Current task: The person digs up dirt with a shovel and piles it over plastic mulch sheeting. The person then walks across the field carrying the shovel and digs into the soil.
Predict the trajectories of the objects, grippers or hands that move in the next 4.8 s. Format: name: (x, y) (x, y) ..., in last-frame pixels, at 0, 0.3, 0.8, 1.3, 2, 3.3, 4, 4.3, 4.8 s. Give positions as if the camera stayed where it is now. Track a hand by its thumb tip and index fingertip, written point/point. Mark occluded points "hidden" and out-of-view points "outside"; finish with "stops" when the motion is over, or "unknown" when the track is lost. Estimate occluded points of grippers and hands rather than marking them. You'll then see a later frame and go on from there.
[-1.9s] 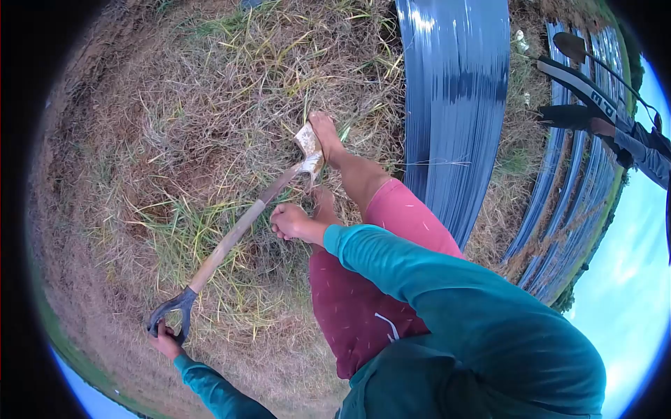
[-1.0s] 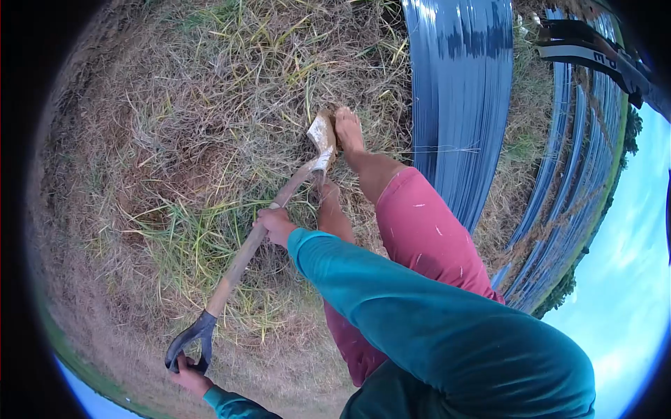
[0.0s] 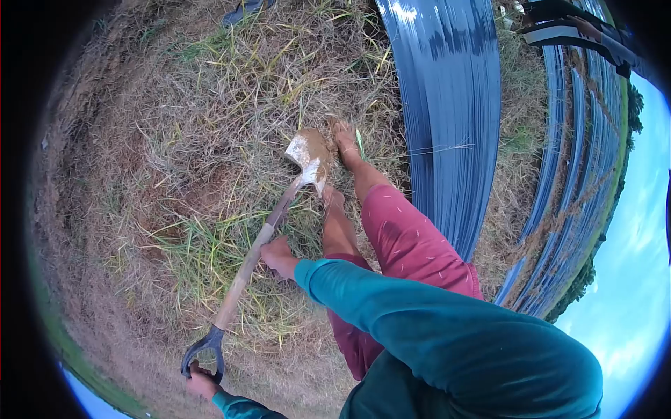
wooden-shafted shovel with black D-handle: (262, 239) (260, 243) (244, 229) (237, 227) (257, 235) (223, 88) (165, 40) (207, 35) (244, 101)
left hand: (194, 361)/(199, 367) (195, 356)/(199, 363) (164, 334)/(167, 339) (153, 327)/(157, 333) (174, 358)/(185, 369) unknown
right hand: (265, 247)/(277, 244) (270, 237)/(273, 239) (266, 245)/(268, 246) (285, 237)/(286, 239) (283, 217)/(286, 228) (227, 77)/(227, 82) (178, 68)/(177, 70) (220, 64)/(219, 64) (241, 119)/(242, 126)

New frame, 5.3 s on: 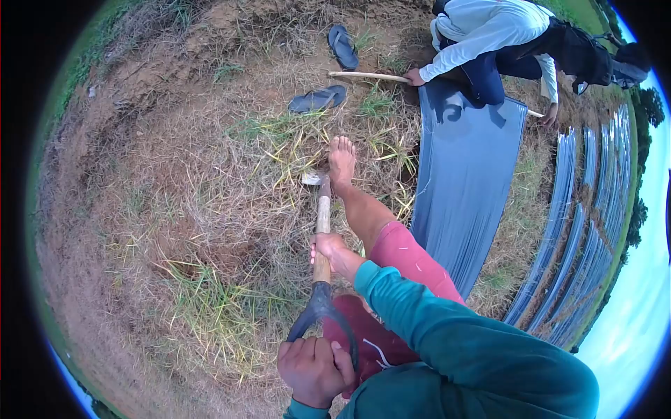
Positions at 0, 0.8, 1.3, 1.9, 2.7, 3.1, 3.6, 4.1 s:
wooden-shafted shovel with black D-handle: (323, 228) (303, 258) (322, 262) (323, 240) (326, 247) (348, 252) (438, 249) (441, 265)
left hand: (335, 348)/(328, 360) (279, 359)/(271, 367) (330, 348)/(326, 354) (296, 350)/(280, 349) (314, 338)/(323, 329) (298, 370)/(309, 363) (398, 370)/(378, 363) (394, 373)/(381, 372)
right hand: (309, 242)/(311, 246) (280, 261)/(283, 267) (311, 266)/(312, 270) (317, 259)/(332, 245) (318, 232)/(321, 236) (335, 257)/(339, 261) (443, 194)/(449, 203) (440, 230)/(444, 236)

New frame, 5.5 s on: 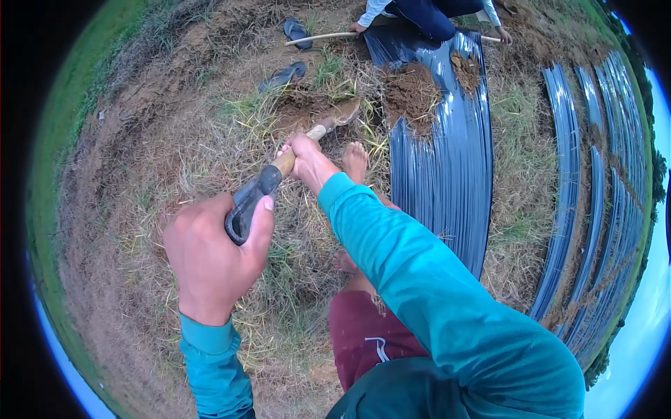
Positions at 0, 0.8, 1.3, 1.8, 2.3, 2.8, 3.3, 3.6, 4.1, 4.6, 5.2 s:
wooden-shafted shovel with black D-handle: (285, 162) (285, 106) (286, 143) (331, 144) (316, 153) (301, 156) (383, 110) (354, 140) (321, 252) (246, 269) (189, 221)
left hand: (261, 206)/(233, 226) (261, 116)/(241, 127) (273, 187)/(258, 195) (326, 243)/(333, 245) (302, 240)/(304, 242) (256, 278)/(257, 286) (354, 240)/(343, 248) (287, 287)/(291, 293) (331, 391)/(314, 384) (260, 360)/(241, 374) (142, 303)/(131, 302)
right hand: (290, 141)/(288, 141) (292, 113)/(292, 116) (292, 137)/(291, 139) (334, 162)/(341, 163) (314, 144)/(316, 143) (302, 136)/(309, 138) (386, 91)/(387, 90) (342, 149)/(349, 147) (321, 230)/(321, 232) (243, 233)/(243, 235) (208, 205)/(207, 205)

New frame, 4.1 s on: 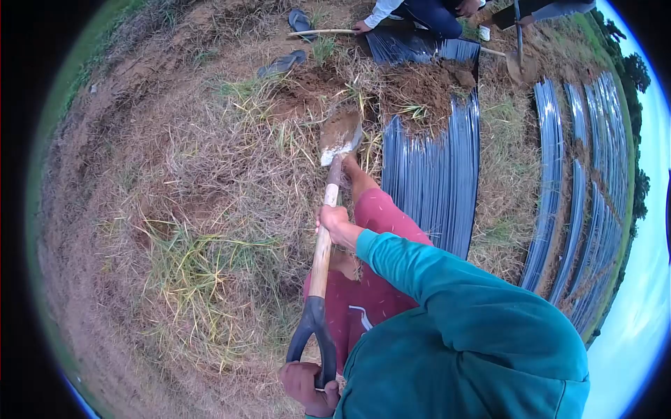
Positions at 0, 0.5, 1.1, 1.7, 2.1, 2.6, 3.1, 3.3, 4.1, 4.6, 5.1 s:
wooden-shafted shovel with black D-handle: (325, 233) (247, 244) (188, 187) (206, 156) (236, 189) (267, 197) (251, 208) (276, 187) (435, 59) outside outside
left hand: (343, 378)/(320, 373) (267, 345)/(245, 363) (130, 273)/(116, 269) (174, 229)/(165, 231) (203, 267)/(174, 260) (274, 295)/(286, 297) (235, 329)/(247, 333) (235, 332)/(238, 335) (344, 116)/(341, 100) outside outside
right hand: (319, 214)/(319, 216) (240, 210)/(240, 212) (205, 178)/(203, 178) (211, 177)/(213, 179) (230, 181)/(230, 185) (261, 198)/(263, 201) (241, 191)/(243, 192) (271, 162)/(276, 162) (410, 65)/(411, 78) (447, 115)/(446, 131) (475, 36)/(477, 58)

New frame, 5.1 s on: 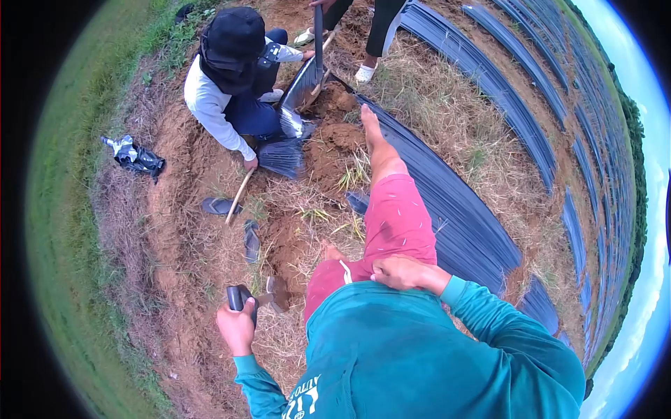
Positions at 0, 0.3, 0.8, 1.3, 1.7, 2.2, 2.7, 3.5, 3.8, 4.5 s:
wooden-shafted shovel with black D-handle: (260, 301) (263, 248) (254, 215) (246, 240) (231, 225) (235, 99) (247, 49) (261, 33) (205, 8) (220, 111)
left hand: (249, 300)/(242, 308) (265, 248)/(256, 258) (285, 220)/(277, 224) (283, 254)/(273, 253) (261, 244)/(252, 247) outside outside (301, 38)/(288, 36) outside (215, 132)/(208, 143)
right hand: (374, 276)/(384, 274) (371, 221)/(377, 226) (375, 70)/(380, 73) (373, 52)/(383, 54) (345, 39)/(350, 39) (274, 141)/(237, 137) (276, 81)/(263, 78) (328, 69)/(315, 71) (395, 35)/(395, 37) (424, 32)/(425, 37)

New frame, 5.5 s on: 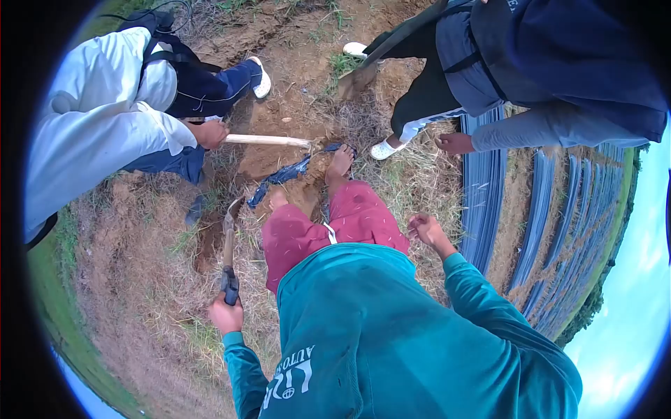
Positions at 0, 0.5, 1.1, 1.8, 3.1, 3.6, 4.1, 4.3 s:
wooden-shafted shovel with black D-handle: (229, 249) (236, 261) (235, 296) (217, 303) (169, 300) (170, 295) (181, 291) (167, 288)
left hand: (234, 298)/(229, 297) (258, 318)/(252, 317) (251, 342)/(251, 347) (223, 350)/(226, 353) (161, 321)/(163, 321) (167, 310)/(167, 312) (187, 317)/(191, 321) (168, 311)/(173, 315)
right hand: (413, 222)/(410, 223) (415, 206)/(413, 209) (402, 135)/(402, 136) (377, 227)/(379, 226) (315, 261)/(319, 259) (328, 246)/(334, 243) (308, 253)/(321, 249) (256, 234)/(268, 232)

